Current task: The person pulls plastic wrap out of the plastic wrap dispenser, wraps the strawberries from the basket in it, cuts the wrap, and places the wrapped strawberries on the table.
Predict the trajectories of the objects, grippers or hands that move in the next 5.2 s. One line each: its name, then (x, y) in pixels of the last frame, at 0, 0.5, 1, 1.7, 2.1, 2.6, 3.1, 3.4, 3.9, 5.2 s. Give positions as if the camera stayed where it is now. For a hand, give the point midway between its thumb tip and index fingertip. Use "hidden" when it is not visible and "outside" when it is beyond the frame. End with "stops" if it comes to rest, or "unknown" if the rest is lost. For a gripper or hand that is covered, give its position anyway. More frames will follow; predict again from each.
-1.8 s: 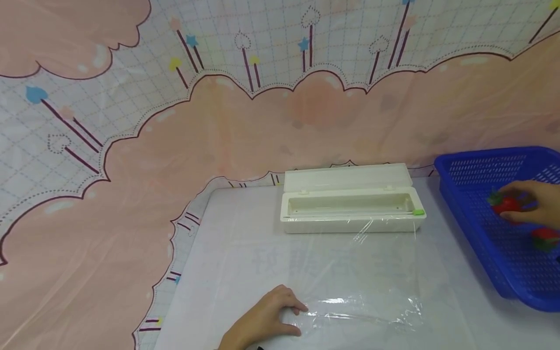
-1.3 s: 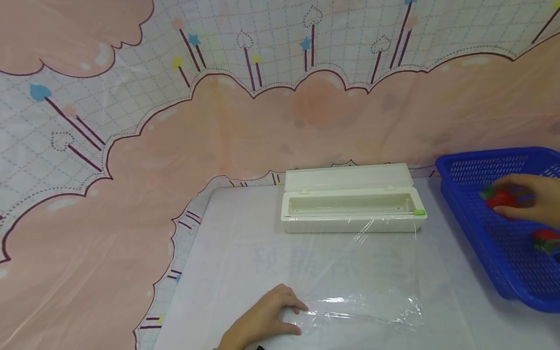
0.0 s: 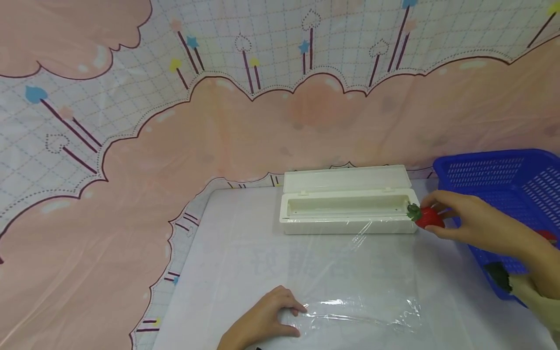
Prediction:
red strawberry: (427, 217) (401, 231) (382, 245) (363, 265) (356, 280) (352, 287) (350, 290) stops
right hand: (418, 221) (392, 234) (373, 249) (355, 269) (346, 282) (340, 290) (339, 294) (339, 296) (337, 296) (370, 298)

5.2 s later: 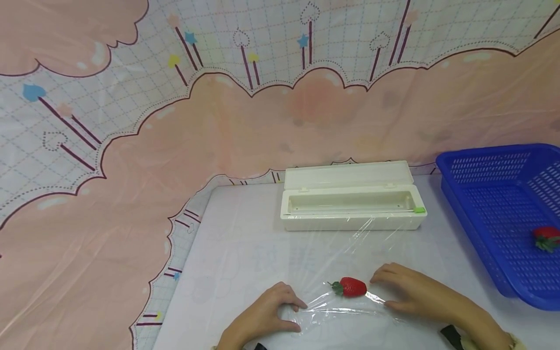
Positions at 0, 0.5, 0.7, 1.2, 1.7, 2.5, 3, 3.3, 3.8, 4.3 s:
left hand: (298, 319) (299, 319) (298, 319) (299, 321) (292, 331) (290, 321) (288, 302) (286, 293) (285, 278) (288, 270)
right hand: (370, 294) (386, 307) (392, 316) (394, 321) (397, 319) (400, 314) (399, 302) (398, 292) (398, 280) (395, 279)

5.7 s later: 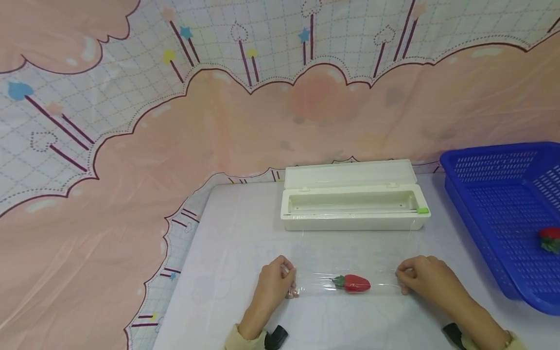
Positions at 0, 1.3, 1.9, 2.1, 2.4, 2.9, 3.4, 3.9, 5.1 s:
left hand: (289, 271) (284, 272) (286, 272) (289, 272) (292, 273) (298, 273) (336, 293) (343, 290) (345, 279)
right hand: (390, 275) (392, 272) (390, 273) (389, 274) (389, 275) (390, 276) (371, 286) (362, 290) (358, 280)

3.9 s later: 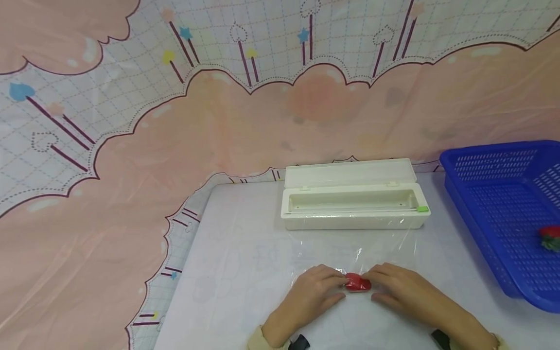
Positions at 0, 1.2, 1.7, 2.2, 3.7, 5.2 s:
red strawberry: (355, 283) (353, 277) (352, 270) (354, 266) (353, 258) (356, 257)
clear plastic wrap sheet: (352, 257) (352, 252) (353, 248) (354, 247) (353, 243) (359, 240)
left hand: (342, 289) (344, 278) (344, 269) (343, 265) (347, 257) (357, 255)
right hand: (361, 288) (357, 279) (357, 272) (357, 268) (352, 261) (355, 259)

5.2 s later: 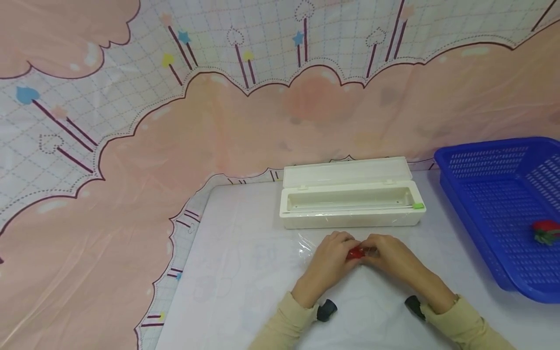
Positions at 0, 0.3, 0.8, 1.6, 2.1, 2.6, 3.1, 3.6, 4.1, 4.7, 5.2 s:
red strawberry: (354, 254) (353, 254) (357, 254) (360, 251) (363, 248) (363, 249) (363, 247) hidden hidden hidden hidden
clear plastic wrap sheet: (357, 237) (360, 239) (372, 240) (376, 240) (321, 245) stops
green sliding cutter tab: (418, 205) (418, 205) (418, 205) (418, 205) (415, 205) (416, 206) (416, 206) (417, 205) (413, 206) (410, 206) (398, 205)
left hand: (355, 252) (354, 254) (367, 255) (372, 254) (373, 253) (372, 255) (374, 250) (376, 258) stops
right hand: (353, 256) (360, 255) (375, 253) (406, 225) (409, 206) (409, 207) (409, 208) (408, 207) (406, 207) (403, 208) (391, 207)

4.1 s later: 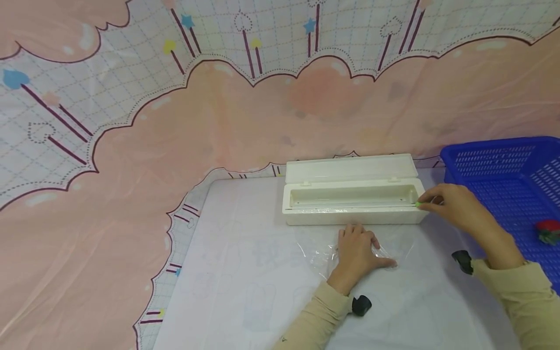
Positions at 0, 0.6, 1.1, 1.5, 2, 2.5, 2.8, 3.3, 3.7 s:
green sliding cutter tab: (419, 204) (416, 204) (404, 203) (397, 204) (390, 204) (389, 204) (384, 204) (374, 205) (369, 205)
right hand: (412, 205) (409, 206) (396, 205) (389, 205) (383, 205) (382, 205) (377, 205) (365, 206) (362, 206)

